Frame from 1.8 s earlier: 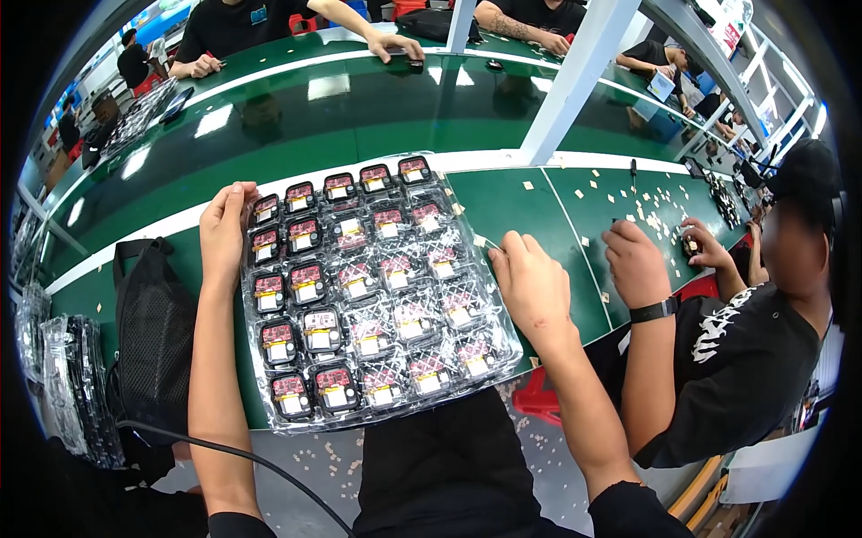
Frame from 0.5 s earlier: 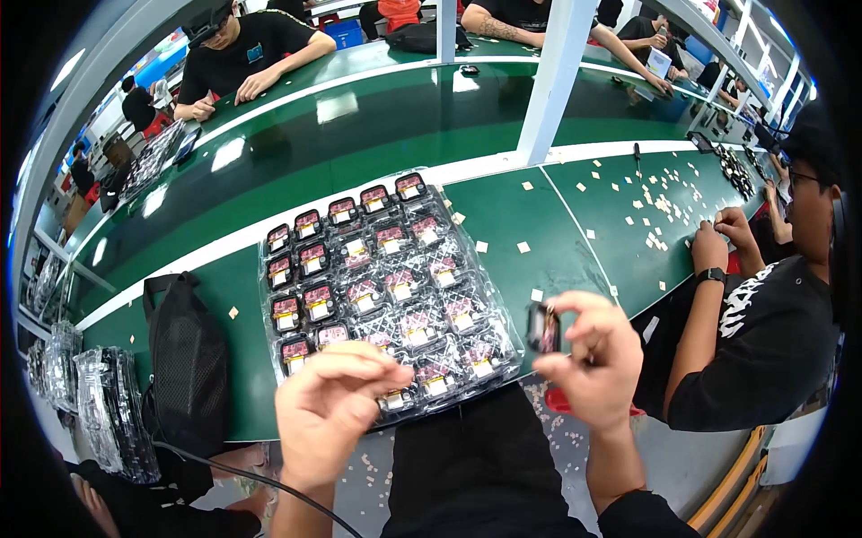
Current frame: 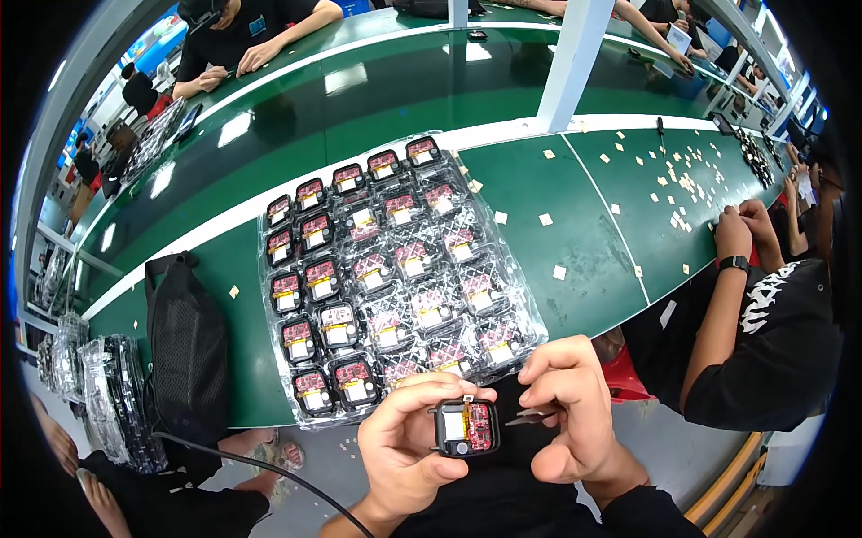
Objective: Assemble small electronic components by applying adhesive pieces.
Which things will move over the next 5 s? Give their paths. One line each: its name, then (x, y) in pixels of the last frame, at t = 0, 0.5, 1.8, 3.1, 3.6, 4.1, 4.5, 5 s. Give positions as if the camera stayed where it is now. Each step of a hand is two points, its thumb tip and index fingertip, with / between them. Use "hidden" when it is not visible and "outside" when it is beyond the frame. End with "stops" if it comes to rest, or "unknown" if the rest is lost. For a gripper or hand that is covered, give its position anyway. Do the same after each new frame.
black smartwatch case with red circuit board: (466, 426) (465, 420) (469, 421) (354, 368) (351, 230) (359, 211) stops
metal tweezers: (533, 412) (486, 399) (491, 403) (570, 272) (555, 258) (549, 261) (551, 263) (546, 253)
left hand: (467, 480)/(449, 382) (463, 469)/(442, 381) (476, 465)/(452, 384) (380, 413)/(314, 341) (373, 237)/(357, 218) (382, 252)/(368, 220) (315, 184)/(302, 167) (228, 200)/(255, 193)
right hand: (489, 480)/(522, 392) (505, 403)/(504, 385) (503, 407)/(508, 389) (576, 282)/(575, 270) (566, 264)/(562, 263) (559, 271)/(558, 265) (560, 273)/(561, 266) (557, 260)/(558, 258)

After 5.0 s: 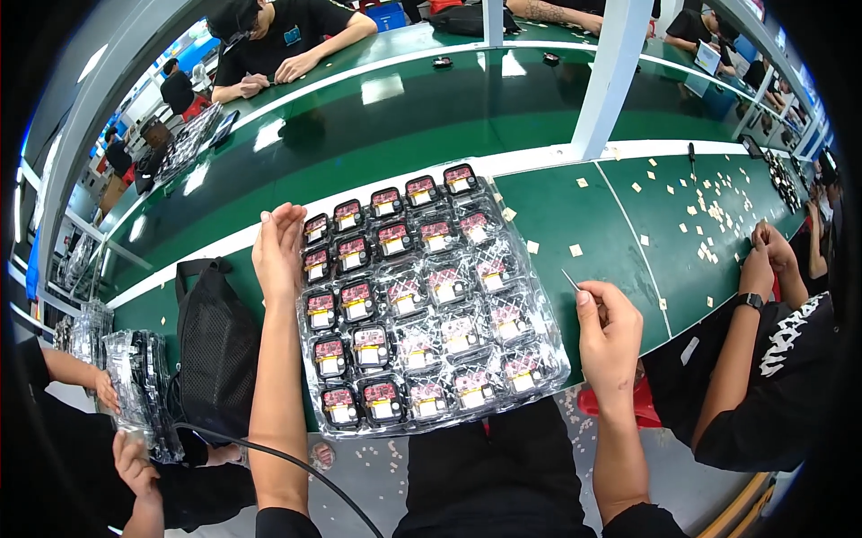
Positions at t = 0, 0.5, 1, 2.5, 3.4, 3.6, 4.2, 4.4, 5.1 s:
black smartwatch case with red circuit board: hidden hidden hidden (615, 260) (548, 427) (534, 424) (482, 453) (479, 439) (492, 437)
metal tweezers: (572, 282) (578, 280) (578, 282) (598, 280) (583, 425) (566, 422) (550, 417) (552, 413) (514, 416)
left hand: (262, 213)/(289, 206) (267, 214)/(292, 206) (289, 219)/(296, 209) (281, 229)/(279, 204) (529, 464)/(568, 469) (526, 472)/(560, 476) (506, 502)/(482, 411) (474, 487)/(457, 389) (486, 487)/(477, 392)
right hand: (582, 290)/(584, 288) (586, 293)/(587, 289) (587, 295)/(587, 289) (605, 291)/(608, 279) (538, 467)/(520, 402) (529, 461)/(509, 406) (538, 446)/(532, 377) (536, 428)/(541, 373) (529, 422)/(535, 412)

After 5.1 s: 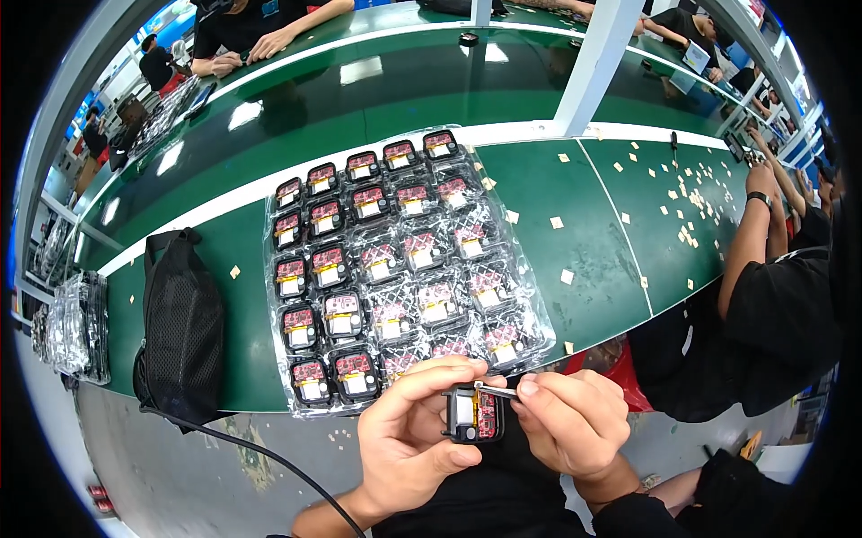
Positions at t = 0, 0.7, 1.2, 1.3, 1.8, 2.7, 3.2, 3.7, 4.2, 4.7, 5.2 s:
black smartwatch case with red circuit board: (475, 413) (472, 413) (474, 409) (473, 407) (446, 402) (407, 187) (413, 190) stops
metal tweezers: (498, 390) (499, 392) (498, 388) (495, 387) (516, 363) (561, 259) (555, 262) (553, 260) (543, 249) (547, 269) (550, 270)
left hand: (476, 466)/(459, 363) (477, 459)/(460, 360) (486, 454)/(469, 366) (484, 452)/(467, 364) (463, 449)/(434, 358) (437, 233)/(415, 199) (424, 230)/(417, 195) (412, 215)/(412, 181) (255, 164)/(271, 160) (261, 169)/(283, 172) (265, 168)/(285, 171)
right hand: (513, 397)/(521, 384) (507, 397)/(516, 383) (509, 394)/(516, 380) (508, 394)/(515, 380) (527, 368)/(535, 345) (567, 271)/(567, 261) (563, 274)/(565, 264) (562, 274)/(564, 264) (553, 263)/(555, 262) (549, 274)/(555, 266) (548, 274)/(554, 267)

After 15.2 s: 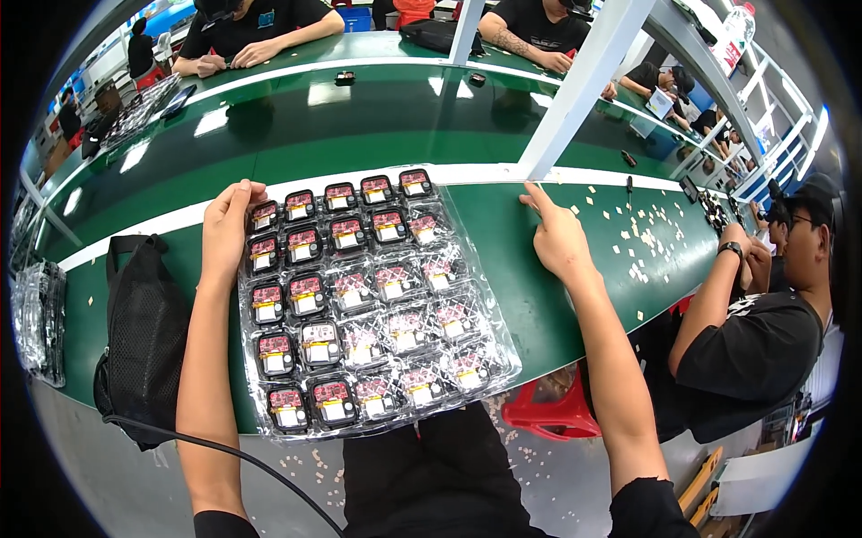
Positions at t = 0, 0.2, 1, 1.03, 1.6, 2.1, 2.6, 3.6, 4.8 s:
right hand: (550, 216)/(535, 185) (579, 225)/(565, 209) (630, 351)/(625, 329) (632, 349)/(629, 324) (648, 309)/(653, 275) (627, 337)/(619, 318) (640, 303)/(638, 287) (617, 295)/(611, 279) (609, 203)/(603, 196)

